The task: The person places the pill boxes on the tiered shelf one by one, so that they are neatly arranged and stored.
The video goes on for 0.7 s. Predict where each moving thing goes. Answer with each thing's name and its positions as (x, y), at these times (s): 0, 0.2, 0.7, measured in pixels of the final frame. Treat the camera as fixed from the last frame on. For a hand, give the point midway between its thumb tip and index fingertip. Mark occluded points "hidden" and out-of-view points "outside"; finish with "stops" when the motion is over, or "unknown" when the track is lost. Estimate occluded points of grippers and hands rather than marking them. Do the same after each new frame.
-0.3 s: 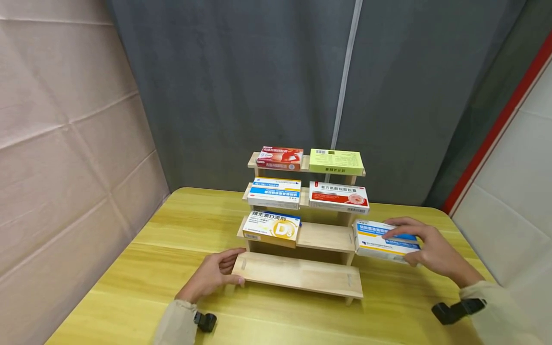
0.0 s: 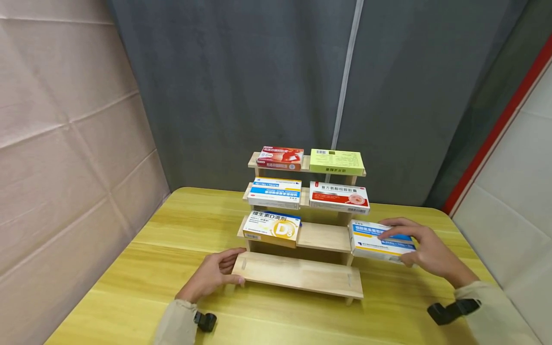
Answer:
white and blue pill box: (383, 241) (377, 241) (360, 240)
right hand: (393, 251) (385, 251) (368, 250)

